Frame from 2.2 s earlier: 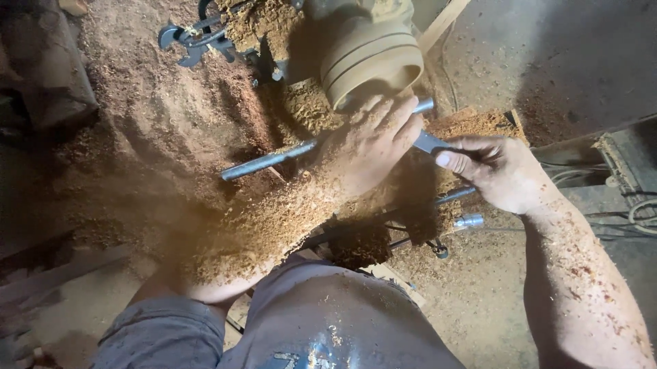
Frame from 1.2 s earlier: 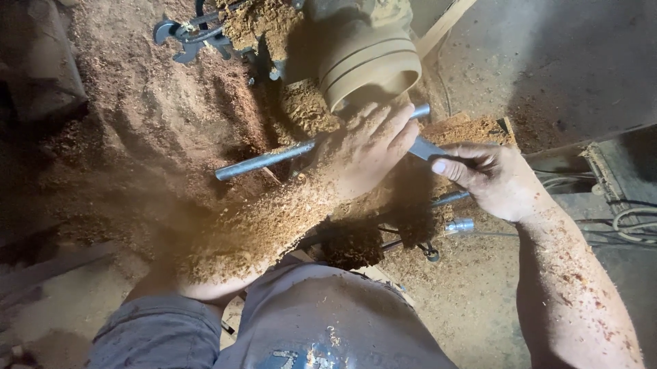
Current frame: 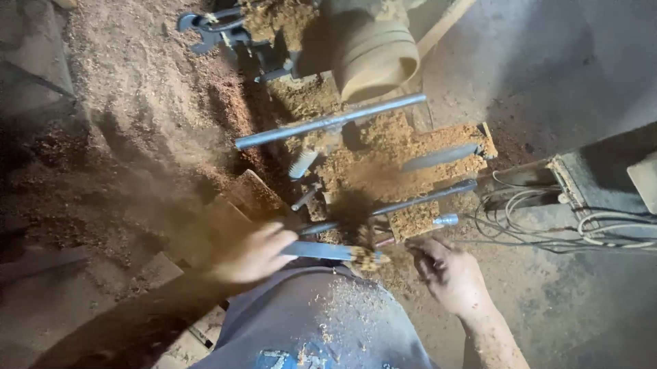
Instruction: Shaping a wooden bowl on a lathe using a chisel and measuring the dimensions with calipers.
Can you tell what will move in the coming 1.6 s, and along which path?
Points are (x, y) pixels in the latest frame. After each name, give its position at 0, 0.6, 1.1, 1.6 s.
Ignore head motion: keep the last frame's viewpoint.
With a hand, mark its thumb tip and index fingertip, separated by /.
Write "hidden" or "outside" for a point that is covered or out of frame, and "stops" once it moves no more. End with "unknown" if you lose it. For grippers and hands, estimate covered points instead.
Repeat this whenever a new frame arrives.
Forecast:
flat steel chisel: (323, 251) (207, 155) (329, 110) (326, 122)
left hand: (288, 250)/(291, 245) (187, 170)/(185, 173) (315, 102)/(307, 101) (268, 161)/(261, 140)
right hand: (420, 258)/(407, 249) (366, 304)/(353, 294) unknown

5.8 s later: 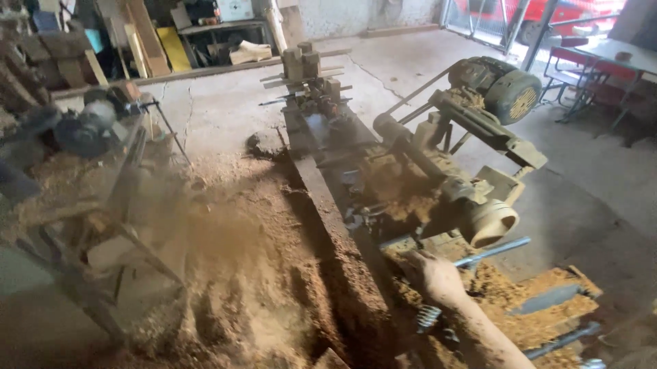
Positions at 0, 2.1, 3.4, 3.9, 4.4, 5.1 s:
grooved wooden bowl: (491, 222) (476, 189) (482, 212) (476, 209) stops
right hand: (402, 268)/(401, 256) (469, 192)/(473, 193) (480, 192)/(487, 192) (475, 195)/(488, 187) (476, 179)/(484, 199) (466, 180)/(481, 195)

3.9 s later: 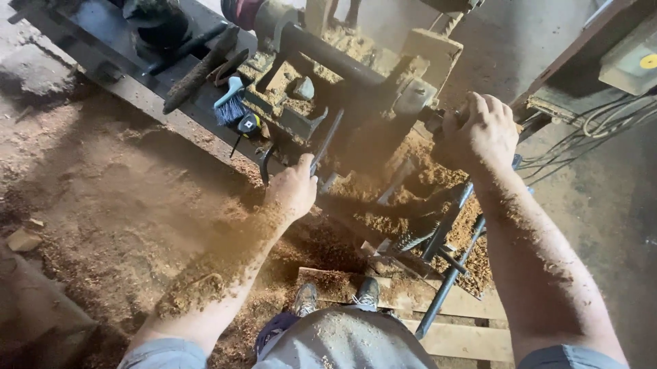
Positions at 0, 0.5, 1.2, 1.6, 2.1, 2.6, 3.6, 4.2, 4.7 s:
rebar rod with looped end: (319, 154) (314, 160) (311, 154) (312, 149) (314, 151) (314, 149) (315, 151) (314, 157) (311, 167)
left hand: (318, 182)/(313, 165) (304, 191)/(300, 170) (297, 187)/(296, 166) (296, 186)/(299, 163) (298, 186)/(301, 164) (299, 186)/(300, 165) (297, 188)/(296, 166) (297, 196)/(294, 175) (297, 210)/(285, 191)
right hand: (456, 115)/(473, 98) (458, 93)/(466, 115) (444, 100)/(463, 112) (452, 110)/(471, 95) (459, 102)/(461, 107) (446, 122)/(469, 94) (458, 105)/(457, 105) (459, 98)/(464, 114) (457, 105)/(455, 121)

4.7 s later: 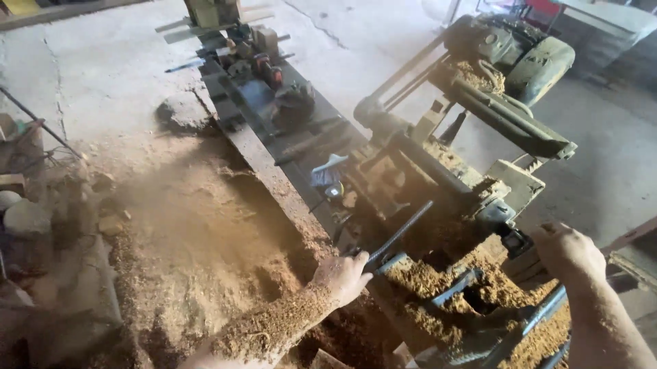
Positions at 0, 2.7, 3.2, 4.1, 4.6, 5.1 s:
grooved wooden bowl: (534, 261) (537, 259) (554, 259) (555, 255) (553, 254) (566, 256)
large steel wrench: hidden (301, 276) (428, 298) (461, 291) (476, 283) (500, 258)
rebar rod with looped end: (388, 244) (415, 230) stops
left hand: (370, 275)/(364, 255) (299, 343)/(292, 339) (387, 341)/(385, 333) (456, 307)/(453, 304) (496, 290)/(484, 268) (479, 299)/(468, 272)
right hand: (542, 230)/(536, 243) (542, 231)/(541, 230) (561, 237)/(553, 247) (554, 231)/(549, 233) (553, 233)/(551, 236) (479, 283)/(456, 263)

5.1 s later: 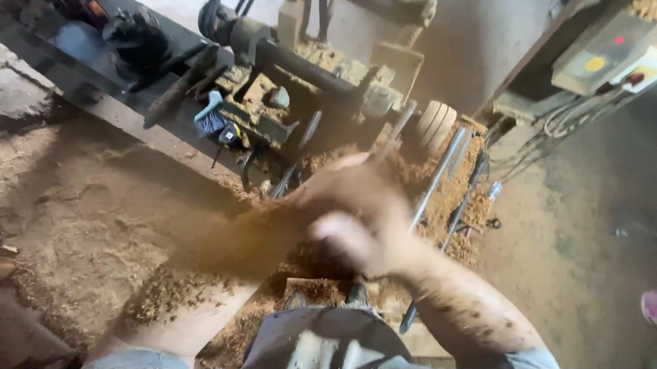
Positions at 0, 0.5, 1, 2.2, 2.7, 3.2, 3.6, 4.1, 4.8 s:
grooved wooden bowl: (433, 127) (433, 127) (417, 141) (428, 136) (429, 134) (429, 137) (428, 136) (436, 128) (436, 136)
large steel wrench: (378, 156) (371, 179) (307, 248) (255, 193) (250, 195) (254, 195) stops
left hand: (366, 203)/(357, 179) (353, 226)/(351, 214) (275, 298)/(288, 276) (262, 188)/(261, 182) (253, 200)/(246, 191) (259, 205)/(248, 199) (273, 220)/(271, 207) (406, 137)/(411, 121) (424, 119)/(423, 116)
right hand: (338, 198)/(318, 183) (291, 264)/(298, 268) (377, 179)/(370, 168) (405, 165)/(428, 135) (407, 166)/(419, 153) (408, 164)/(430, 141) (442, 113)/(447, 101) (439, 125)/(450, 104) (432, 134)/(452, 108)

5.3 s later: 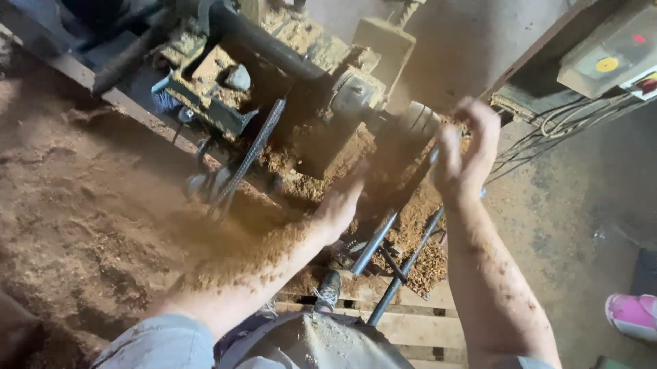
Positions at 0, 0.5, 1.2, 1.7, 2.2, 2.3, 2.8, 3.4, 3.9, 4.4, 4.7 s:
grooved wooden bowl: (411, 133) (407, 132) (413, 138) (414, 138) (420, 145) (419, 145) (415, 138) (415, 142) (410, 147) (408, 143) (407, 141)
left hand: (366, 166)/(368, 166) (369, 139)/(369, 142) (367, 124)/(383, 136) (379, 136)/(374, 142) (383, 134)/(374, 135) (380, 134)/(375, 139) (388, 127)/(385, 138) (379, 120)/(388, 132) (382, 118)/(400, 134) (369, 137)/(386, 135) (374, 134)/(391, 142)
right hand: (433, 135)/(446, 111) (442, 107)/(440, 95) (480, 112)/(461, 101) (480, 108)/(470, 93) (448, 135)/(449, 108) (419, 154)/(421, 128) (424, 164)/(422, 149) (436, 140)/(433, 107) (424, 135)/(416, 125) (435, 133)/(422, 127) (436, 138)/(423, 121)

